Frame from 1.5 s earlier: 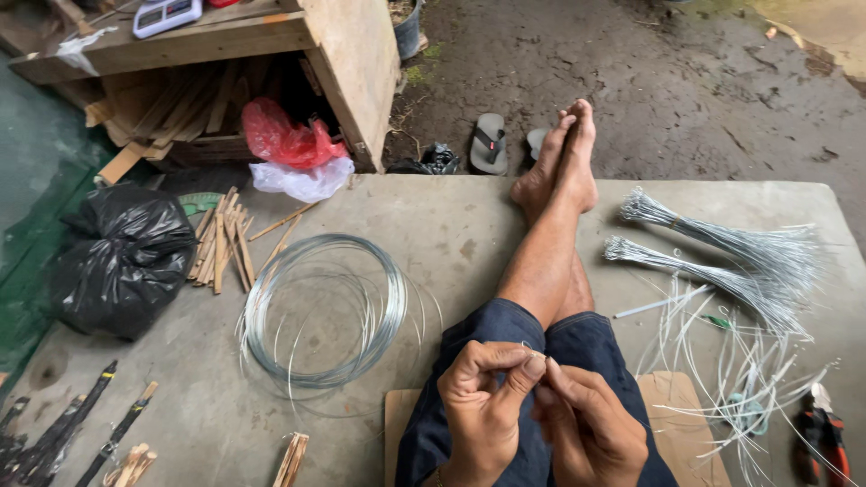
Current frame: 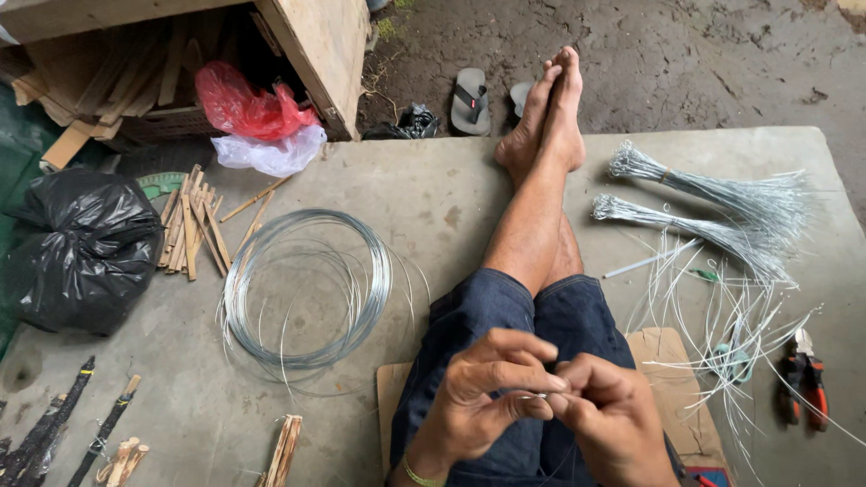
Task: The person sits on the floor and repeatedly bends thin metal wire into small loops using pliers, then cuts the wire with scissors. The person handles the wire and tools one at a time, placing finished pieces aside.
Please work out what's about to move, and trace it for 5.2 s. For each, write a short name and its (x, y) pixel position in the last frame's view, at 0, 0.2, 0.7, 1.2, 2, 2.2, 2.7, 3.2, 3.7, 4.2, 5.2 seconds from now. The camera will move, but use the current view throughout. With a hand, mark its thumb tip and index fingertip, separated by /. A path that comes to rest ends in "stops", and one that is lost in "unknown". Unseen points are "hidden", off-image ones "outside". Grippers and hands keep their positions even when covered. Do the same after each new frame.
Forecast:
thin wire piece with looped ends: (544, 395) (549, 404) (555, 386) (535, 397) (531, 421) (531, 411) (538, 387) (526, 393) (512, 368) (563, 357) (554, 342)
long thin wire strand: hidden hidden hidden hidden hidden hidden hidden hidden hidden (552, 473) (572, 453)
left hand: (546, 405)/(544, 378) (550, 409)/(543, 394) (534, 403)/(540, 392) (544, 407)/(532, 392) (542, 419)/(539, 407) (549, 419)/(534, 409) (535, 401)/(532, 390) (540, 401)/(525, 393) (510, 377)/(512, 367) (503, 366)/(507, 372) (495, 355)/(501, 362)
right hand: (561, 400)/(563, 405) (565, 407)/(565, 409) (571, 390)/(575, 391) (553, 394)/(557, 401) (556, 415)/(558, 418) (554, 411)/(556, 413) (554, 388)/(559, 394) (541, 396)/(547, 403) (533, 379)/(537, 370) (563, 429)/(580, 408) (575, 477)/(567, 453)

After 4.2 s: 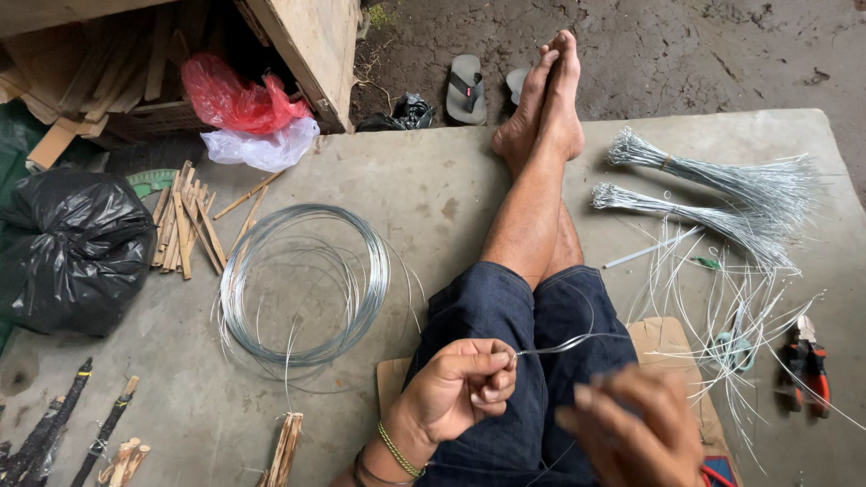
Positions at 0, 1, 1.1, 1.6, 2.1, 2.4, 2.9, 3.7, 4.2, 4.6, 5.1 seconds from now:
thin wire piece with looped ends: (562, 346) (553, 332) (551, 330) (553, 329) (556, 329) (555, 334) (570, 366) (550, 377) (523, 359) (551, 347) (566, 362)
silver slip-joint pliers: hidden hidden hidden (546, 385) (526, 361) (526, 366) (537, 401) (535, 428) (521, 414) (543, 391) (562, 394)
long thin wire strand: (552, 463) (572, 443) (568, 446) (534, 457) (499, 468) (487, 482) outside hidden hidden outside (473, 338)
left hand: (501, 357)/(505, 363) (493, 346)/(499, 353) (493, 344)/(500, 353) (493, 342)/(500, 352) (492, 353)/(498, 361) (491, 362)/(496, 371) (501, 414)/(501, 426) (499, 458)/(487, 461) (480, 422)/(463, 428) (497, 396)/(520, 423) (522, 405)/(526, 427)
right hand: (562, 418)/(579, 398) (574, 464)/(566, 441) (576, 464)/(569, 441) (538, 419)/(527, 391) (515, 362)/(516, 338) (518, 368)/(519, 344) (527, 391)/(526, 386) (527, 434)/(521, 421) (521, 429)/(518, 413) (534, 404)/(535, 391) (549, 402)/(545, 384)

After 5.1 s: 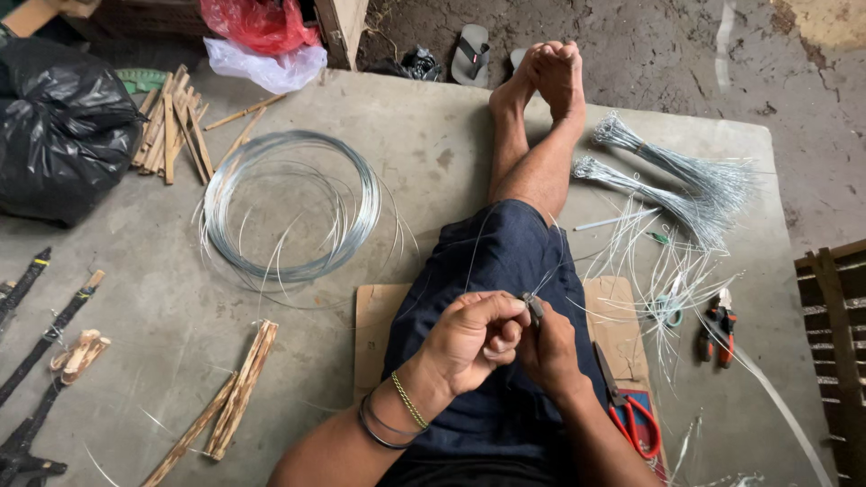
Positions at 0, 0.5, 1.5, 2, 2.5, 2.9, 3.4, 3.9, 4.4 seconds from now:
thin wire piece with looped ends: (549, 276) (566, 298) (618, 315) (612, 329) (618, 322) (604, 290) (612, 280) (604, 287) (599, 286)
silver slip-joint pliers: (534, 311) (552, 326) (550, 340) (557, 344) (560, 341) (563, 324) (569, 328) (569, 330) (561, 328)
long thin wire strand: (476, 243) (512, 157) (491, 164) (481, 167) (506, 169) (503, 157) (502, 158) (497, 157) (496, 163)
left hand: (514, 304)/(516, 321) (536, 320)/(534, 340) (534, 339)/(522, 344) (539, 346)/(529, 363) (542, 339)/(538, 362) (539, 319)/(538, 341) (543, 315)/(542, 336) (542, 318)/(537, 338) (535, 322)/(532, 343)
right hand: (521, 318)/(522, 302) (529, 326)/(529, 310) (527, 321)/(534, 302) (538, 317)/(544, 292) (535, 321)/(547, 291) (531, 332)/(550, 305) (546, 331)/(551, 305) (547, 328)/(559, 304) (545, 325)/(555, 297)

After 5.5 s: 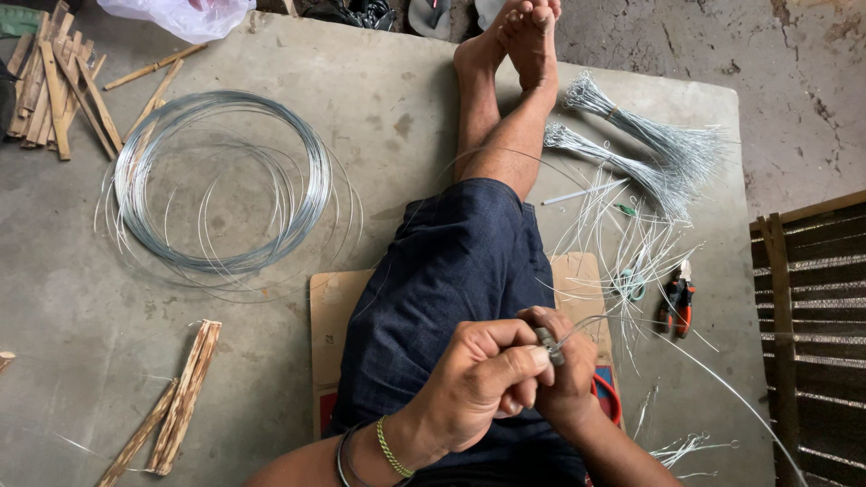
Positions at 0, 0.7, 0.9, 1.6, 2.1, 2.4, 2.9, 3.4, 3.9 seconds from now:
thin wire piece with looped ends: (609, 317) (619, 364) (620, 371) (592, 318) (587, 314) (586, 304) (561, 296) (565, 314) (552, 268)
silver slip-joint pliers: (549, 348) (554, 365) (555, 370) (541, 356) (539, 355) (537, 353) (528, 355) (513, 404) (513, 404)
long thin wire strand: (487, 149) (488, 157) (485, 159) (476, 151) (469, 151) (466, 146) (467, 151) (491, 151) (511, 169)
left hand: (538, 351)/(537, 379) (541, 381)/(535, 401) (541, 386)/(535, 405) (528, 364)/(516, 385) (519, 354)/(510, 375) (519, 351)/(510, 370) (509, 342)/(505, 362) (505, 338)/(499, 364) (553, 284)/(551, 269)
right hand: (517, 337)/(541, 307) (542, 321)/(553, 310) (540, 323)/(552, 314) (511, 357)/(529, 335) (533, 358)/(525, 329) (533, 360)/(528, 329) (518, 367)/(519, 349) (533, 378)/(553, 356) (525, 297)/(529, 296)

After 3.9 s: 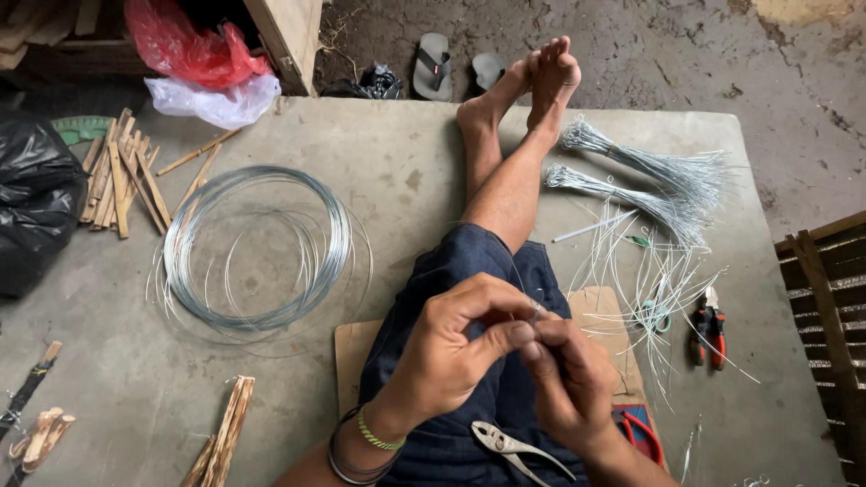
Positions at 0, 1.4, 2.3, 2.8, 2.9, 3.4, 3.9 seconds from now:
thin wire piece with looped ends: (540, 311) (701, 295) (771, 293) (799, 302) (793, 304) (673, 308) (654, 309)
long thin wire strand: (487, 230) hidden (536, 374) (539, 393) (539, 390) (528, 379) (508, 378)
left hand: (530, 326)/(532, 312) (586, 329)/(588, 332) (626, 368)/(628, 375) (643, 382)/(638, 385) (637, 382)/(632, 384) (602, 351)/(597, 355) (594, 336)/(590, 342)
right hand: (525, 339)/(529, 337) (849, 247)/(841, 261) outside outside outside (710, 404)/(705, 392) outside/(670, 456)

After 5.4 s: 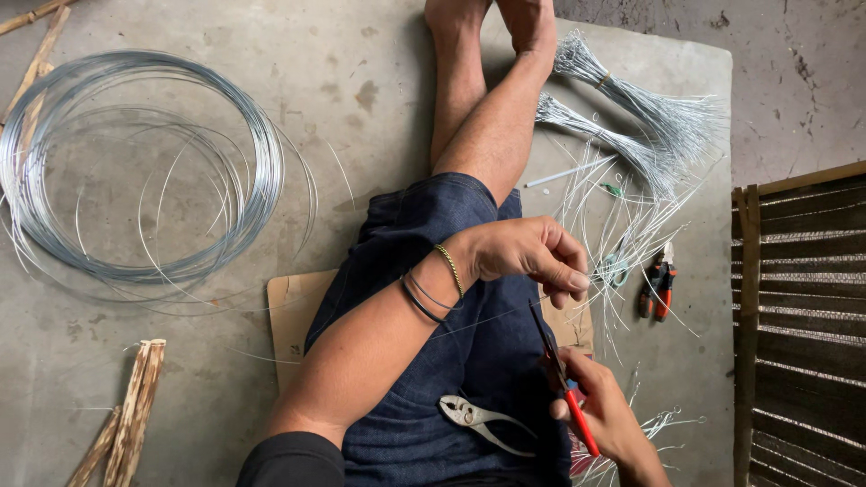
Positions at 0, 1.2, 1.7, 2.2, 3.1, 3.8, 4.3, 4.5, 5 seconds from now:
thin wire piece with looped ends: (643, 241) (650, 245) (652, 244) (650, 246) (669, 254) (638, 434) hidden hidden hidden
red-handled scissors: (566, 383) (548, 340) (553, 341) (552, 345) (583, 389) stops
long thin wire strand: (467, 326) (458, 330) (458, 333) (460, 333) (471, 320) (439, 303) (484, 262) (497, 250) (488, 269)
thin wire piece with looped ends: hidden hidden hidden hidden hidden hidden hidden (678, 227) (762, 217)
left hand: (582, 285)/(578, 292) (586, 280)/(582, 288) (585, 283)/(583, 291) (588, 286)/(585, 294) (574, 312)/(570, 318) (506, 240)/(503, 266) (513, 241)/(514, 234) (544, 186)/(541, 183) (551, 203)/(552, 202)
right hand: (549, 411)/(552, 371) (539, 365)/(535, 319) (529, 347)/(535, 316) (531, 335)/(537, 335) (666, 325)/(647, 294) (638, 459)/(642, 466) (691, 258)/(693, 258) (668, 229)/(673, 242) (726, 237)/(730, 234)

